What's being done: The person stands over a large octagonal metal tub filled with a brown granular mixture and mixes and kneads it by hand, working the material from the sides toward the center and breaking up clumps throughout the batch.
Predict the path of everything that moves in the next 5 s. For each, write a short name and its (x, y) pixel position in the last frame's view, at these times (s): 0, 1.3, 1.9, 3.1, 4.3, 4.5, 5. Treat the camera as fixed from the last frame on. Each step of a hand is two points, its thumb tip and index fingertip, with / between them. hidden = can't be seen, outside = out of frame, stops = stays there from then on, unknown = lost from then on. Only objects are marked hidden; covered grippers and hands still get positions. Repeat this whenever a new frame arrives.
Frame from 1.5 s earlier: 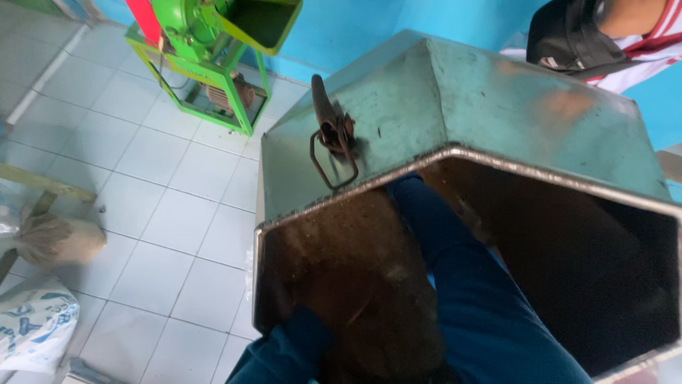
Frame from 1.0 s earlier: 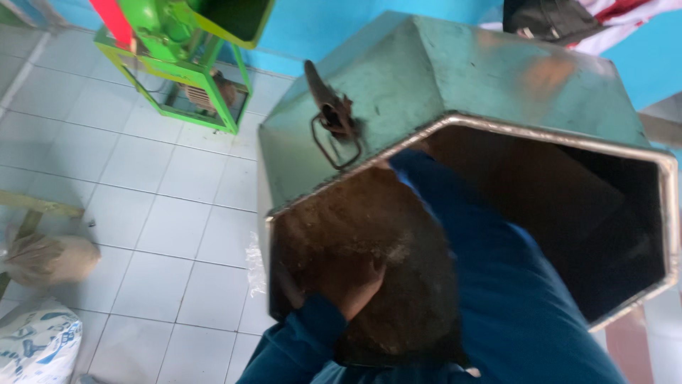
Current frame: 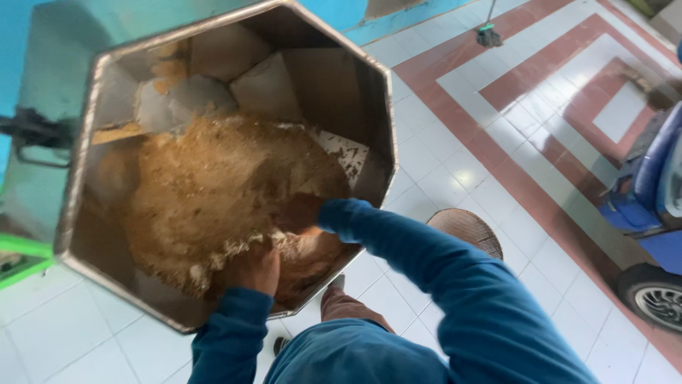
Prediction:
brown granular mixture: (229, 197) (228, 200) (233, 201) (250, 198) (243, 207) (242, 210) (239, 199)
left hand: (272, 248)/(268, 252) (262, 247)/(260, 255) (266, 257)/(266, 264) (284, 257)/(283, 259) (265, 237)/(262, 241) (240, 229)/(236, 232) (242, 216)/(237, 211)
right hand: (291, 237)/(281, 224) (237, 222)/(234, 210) (253, 247)/(232, 229) (309, 212)/(300, 198) (259, 189)/(250, 181) (279, 142)/(275, 133) (257, 182)/(252, 176)

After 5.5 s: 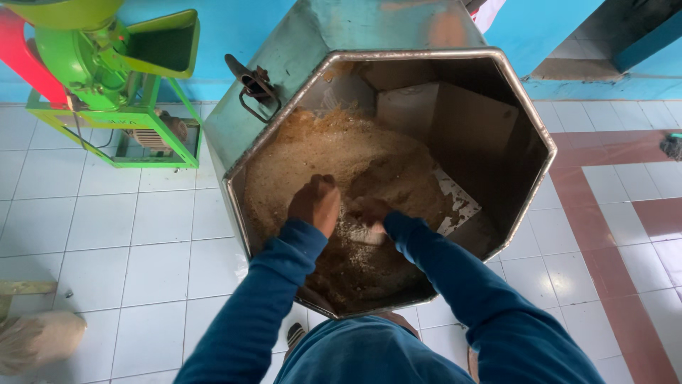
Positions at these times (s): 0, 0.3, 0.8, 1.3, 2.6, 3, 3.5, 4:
brown granular mixture: (341, 192) (342, 195) (346, 205) (340, 219) (342, 189) (344, 186) (344, 185) (341, 180)
left hand: (327, 194)/(324, 187) (327, 192)/(322, 190) (299, 191)/(298, 190) (299, 203)/(291, 200) (372, 251)/(364, 240) (364, 206)/(358, 199) (327, 247)/(322, 237) (325, 245)/(315, 229)
right hand: (354, 202)/(347, 199) (356, 180)/(354, 167) (320, 182)/(315, 162) (270, 164)/(263, 151) (372, 246)/(373, 235) (389, 214)/(389, 211) (358, 249)/(348, 229) (390, 216)/(392, 210)

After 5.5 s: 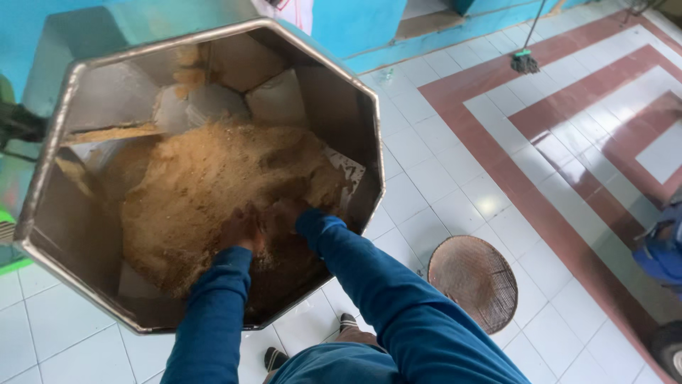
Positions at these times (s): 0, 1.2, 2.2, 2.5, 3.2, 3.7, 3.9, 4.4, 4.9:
left hand: (256, 226)/(250, 205) (252, 225)/(248, 222) (257, 242)/(258, 247) (265, 243)/(265, 247) (262, 234)/(263, 238) (270, 241)/(270, 240) (270, 235)/(267, 232) (275, 223)/(257, 204) (270, 224)/(258, 222)
right hand: (274, 216)/(276, 213) (307, 177)/(315, 176) (282, 200)/(278, 196) (323, 218)/(320, 214) (287, 224)/(287, 216) (291, 229)/(289, 223) (287, 220)/(293, 215) (263, 210)/(267, 222) (269, 211)/(276, 215)

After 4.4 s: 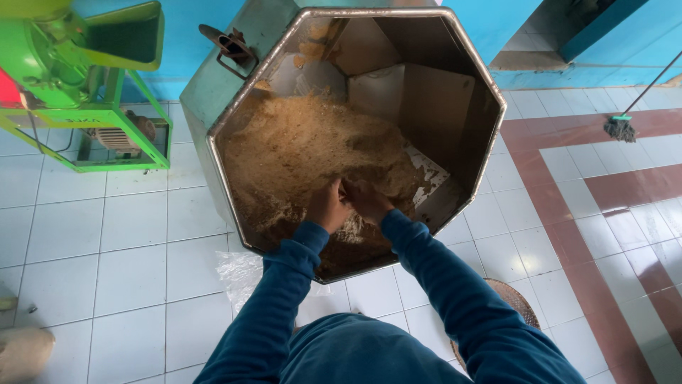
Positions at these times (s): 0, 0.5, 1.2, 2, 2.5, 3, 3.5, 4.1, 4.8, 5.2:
left hand: (350, 201)/(338, 179) (345, 201)/(333, 196) (333, 190)/(325, 182) (303, 254)/(301, 256) (306, 255)/(307, 245) (326, 252)/(332, 231) (328, 246)/(330, 233) (338, 245)/(338, 229) (317, 226)/(326, 209) (315, 222)/(315, 213)
right hand: (344, 186)/(341, 198) (347, 189)/(349, 195) (356, 176)/(359, 163) (372, 234)/(369, 229) (358, 246)/(354, 237) (353, 251)/(350, 242) (348, 245)/(346, 235) (344, 247)/(341, 227) (359, 218)/(351, 203) (350, 230)/(348, 219)

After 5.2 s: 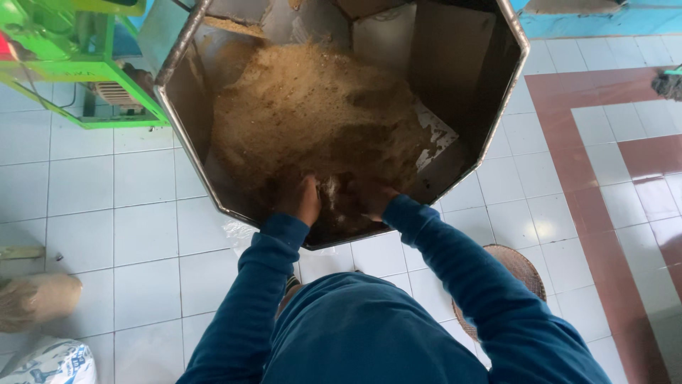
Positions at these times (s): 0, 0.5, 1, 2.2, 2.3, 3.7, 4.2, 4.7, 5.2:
brown granular mixture: (314, 123) (315, 126) (312, 128) (315, 130) (318, 132) (320, 148) (325, 146) (317, 134) (324, 139)
left hand: (312, 184)/(312, 175) (321, 188)/(318, 179) (322, 209)/(318, 205) (313, 183)/(303, 186) (313, 183)/(302, 186) (309, 197)/(293, 179) (310, 198)/(297, 184) (318, 186)/(303, 185) (321, 185)/(302, 181)
right hand: (349, 194)/(349, 182) (337, 165)/(341, 155) (273, 182)/(264, 180) (334, 180)/(316, 164) (330, 171)/(313, 157) (311, 108)/(310, 96) (273, 130)/(270, 122) (359, 114)/(366, 115) (344, 140)/(348, 136)

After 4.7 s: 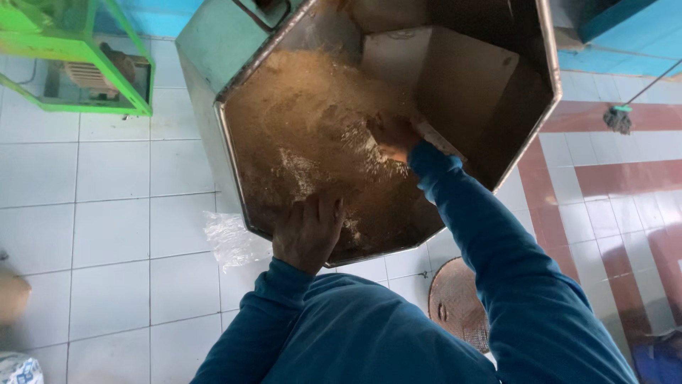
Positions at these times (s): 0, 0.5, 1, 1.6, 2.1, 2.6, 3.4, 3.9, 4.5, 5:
brown granular mixture: (325, 144) (328, 148) (330, 150) (327, 161) (318, 143) (313, 139) (312, 141) (312, 133) (327, 135) (329, 132)
left hand: (341, 202)/(326, 201) (344, 202)/(324, 196) (345, 206)/(325, 202) (341, 208)/(325, 206) (332, 199)/(313, 190) (328, 194)/(309, 188) (329, 199)/(312, 198) (325, 191)/(316, 183) (350, 158)/(358, 128) (344, 140)/(342, 130)
right hand: (370, 129)/(375, 129) (348, 151)/(352, 147) (339, 144)/(340, 138) (356, 134)/(363, 130) (336, 163)/(339, 144) (346, 149)/(348, 132) (361, 125)/(362, 115) (342, 144)/(334, 140) (351, 142)/(341, 148) (349, 137)/(346, 146)

